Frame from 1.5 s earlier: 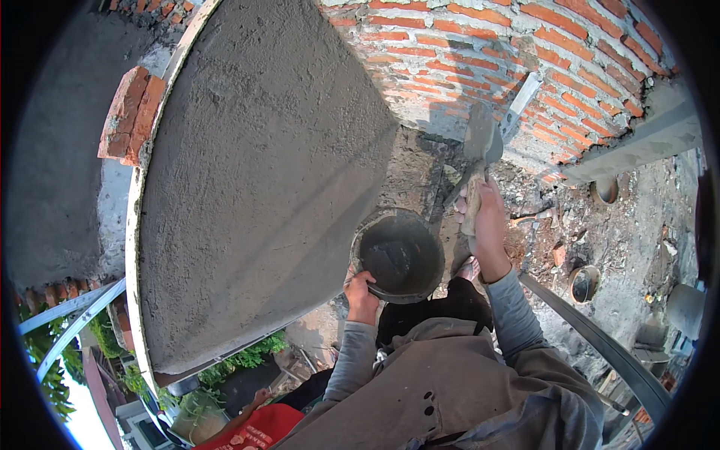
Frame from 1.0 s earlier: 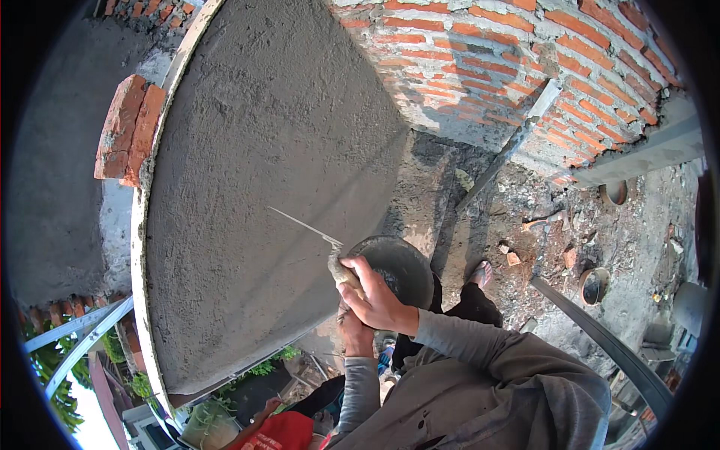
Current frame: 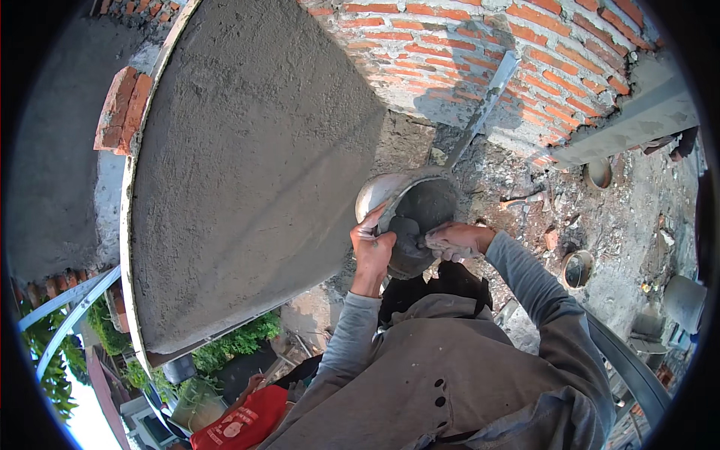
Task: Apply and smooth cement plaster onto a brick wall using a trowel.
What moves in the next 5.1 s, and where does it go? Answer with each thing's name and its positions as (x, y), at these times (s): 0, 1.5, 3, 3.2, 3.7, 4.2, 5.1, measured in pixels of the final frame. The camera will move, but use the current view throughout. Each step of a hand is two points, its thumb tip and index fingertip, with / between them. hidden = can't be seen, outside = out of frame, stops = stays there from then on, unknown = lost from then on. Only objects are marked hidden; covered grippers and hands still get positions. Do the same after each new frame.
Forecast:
small mortar bucket: (408, 214) (363, 228) (327, 268) (340, 256) (350, 218) (391, 218) (332, 268)
pointed trowel with wooden handle: (416, 240) (386, 199) (329, 104) (262, 195) (369, 244) (408, 234) (296, 124)
left hand: (389, 237)/(390, 202) (342, 258)/(330, 227) (313, 288)/(304, 269) (309, 288)/(300, 270) (333, 248)/(324, 216) (375, 246)/(379, 214) (314, 289)/(304, 271)
right hand: (430, 238)/(427, 245) (405, 228)/(400, 212) (319, 140)/(337, 130) (261, 232)/(267, 209) (386, 245)/(384, 232) (410, 243)/(411, 245) (304, 148)/(316, 138)

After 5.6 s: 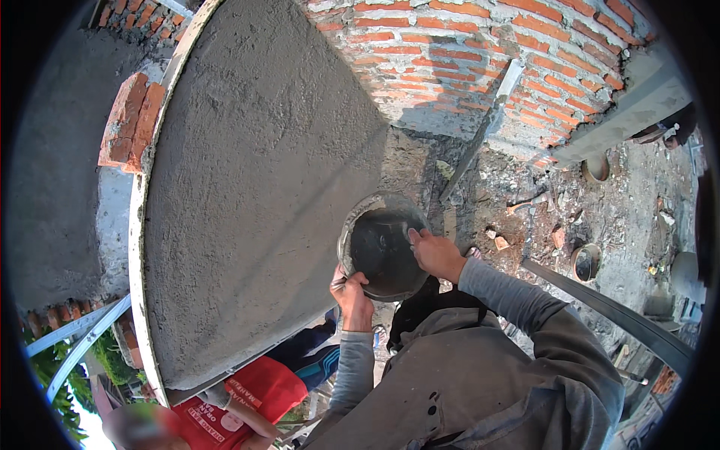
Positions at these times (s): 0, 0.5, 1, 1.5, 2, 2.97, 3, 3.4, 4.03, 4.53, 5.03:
small mortar bucket: (384, 247) (430, 225) (440, 214) (374, 233) (357, 266) (416, 208) (416, 208) (400, 219) (340, 279) (351, 242) (384, 217)
pointed trowel with wooden handle: (405, 231) (438, 240) (444, 251) (462, 109) (302, 171) (429, 210) (428, 214) (408, 254) (508, 81) (379, 207) (494, 223)
left hand: (363, 280)/(352, 254) (413, 249)/(405, 216) (432, 247)/(440, 212) (351, 259)/(339, 240) (336, 292)/(320, 273) (398, 249)/(402, 211) (398, 250)/(403, 212) (371, 241)/(361, 211) (319, 301)/(311, 293) (329, 269)/(325, 263) (360, 238)/(358, 227)
right hand: (416, 257)/(416, 246) (454, 251)/(451, 238) (454, 244)/(449, 253) (469, 135)/(453, 123) (298, 208)/(304, 187) (443, 215)/(443, 203) (441, 219)/(440, 213) (427, 249)/(420, 262) (476, 85)/(476, 80) (376, 231)/(387, 217) (478, 236)/(478, 237)

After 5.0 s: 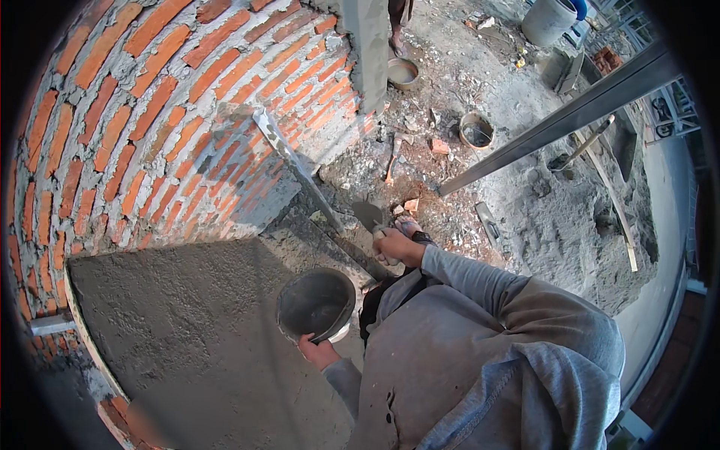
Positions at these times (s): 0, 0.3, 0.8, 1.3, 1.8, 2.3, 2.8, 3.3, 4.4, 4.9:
small mortar bucket: (316, 306) (328, 282) (358, 280) (395, 290) (418, 297) (438, 295) (496, 311) (519, 284) (532, 288) (530, 295)
pointed trowel with wooden handle: (374, 224) (378, 198) (388, 179) (377, 255) (409, 283) (420, 217) (420, 210) (416, 213) (405, 215) (440, 216)
left hand: (321, 335)/(311, 332) (329, 318)/(318, 316) (373, 313)/(365, 314) (418, 311)/(410, 317) (440, 313)/(431, 317) (461, 300)/(459, 305) (515, 296)/(514, 301) (539, 268)/(541, 271) (549, 275)/(548, 279) (547, 287)/(546, 288)
right hand: (375, 246)/(377, 245) (381, 217)/(381, 219) (392, 185)/(395, 187) (391, 243)/(393, 247) (427, 266)/(427, 271) (423, 224)/(424, 221) (419, 207)/(425, 204) (437, 208)/(441, 206) (420, 218)/(417, 212) (452, 219)/(446, 211)

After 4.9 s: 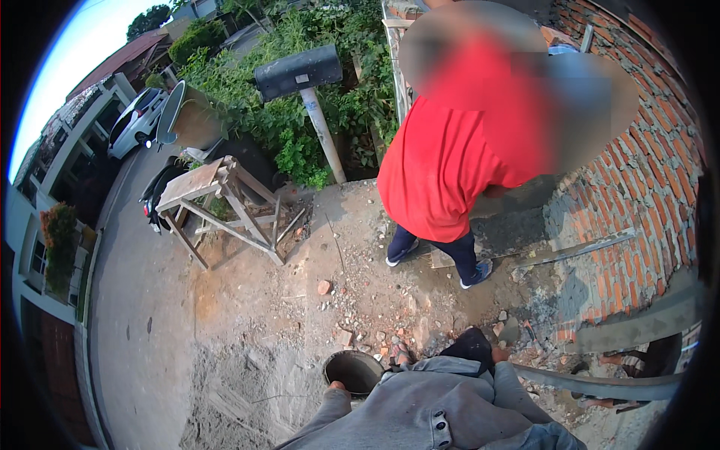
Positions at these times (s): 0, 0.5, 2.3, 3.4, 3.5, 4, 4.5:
small mortar bucket: (353, 372) (357, 347) (347, 357) (349, 360) (346, 360) (350, 367) hidden
pointed trowel with wooden handle: (498, 334) (500, 345) (470, 401) (457, 414) stops
left hand: (345, 393)/(344, 392) (341, 367)/(340, 364) (324, 366)/(322, 364) (321, 376)/(318, 372) (317, 374)/(313, 371) (325, 380)/(322, 378) unknown
right hand: (492, 341)/(494, 344) (489, 353)/(496, 358) (455, 405)/(452, 412) (440, 412)/(440, 413) (440, 408)/(441, 409) (436, 400)/(438, 402) (439, 416)/(438, 419)

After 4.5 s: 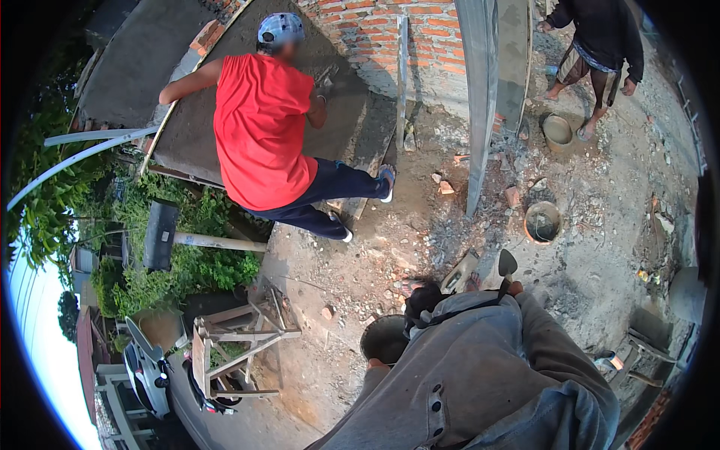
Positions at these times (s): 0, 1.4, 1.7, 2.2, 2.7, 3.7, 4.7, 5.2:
right hand: (498, 286)/(502, 288) (497, 291)/(502, 292) (498, 294)/(502, 295) (494, 296)/(498, 294) (501, 306)/(504, 304) (493, 295)/(495, 292) (502, 305)/(505, 303) (491, 290)/(494, 289)

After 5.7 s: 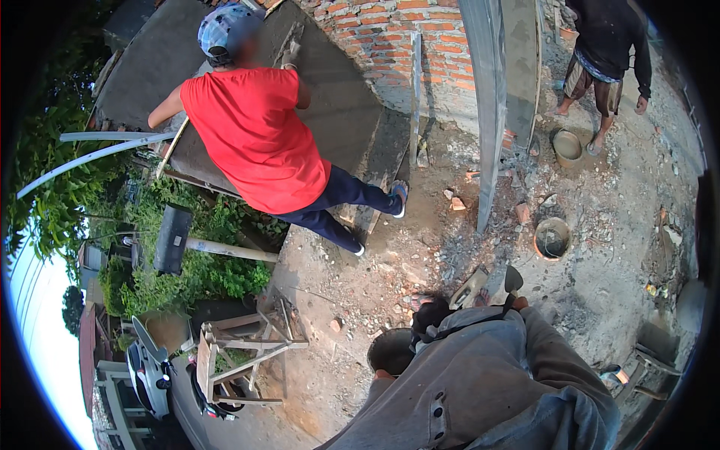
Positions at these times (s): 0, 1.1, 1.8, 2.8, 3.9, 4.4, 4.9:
small mortar bucket: (390, 352) (390, 350) (386, 346) (383, 348) (384, 348) (380, 348) (373, 341)
pointed trowel with wooden handle: (513, 286) (512, 285) (511, 288) (506, 283) (508, 288) (511, 291) (534, 285)
left hand: (390, 377)/(386, 376) (390, 374)/(386, 372) (392, 371)/(388, 368) (379, 385)/(377, 383) (374, 370)/(372, 369) (378, 376)/(376, 374) (361, 382)/(358, 378)
right hand: (499, 306)/(502, 304) (499, 305)/(502, 301) (505, 304)/(508, 303) (497, 301)/(498, 301) (495, 302)/(498, 299) (503, 307)/(506, 308) (523, 301)/(524, 303)

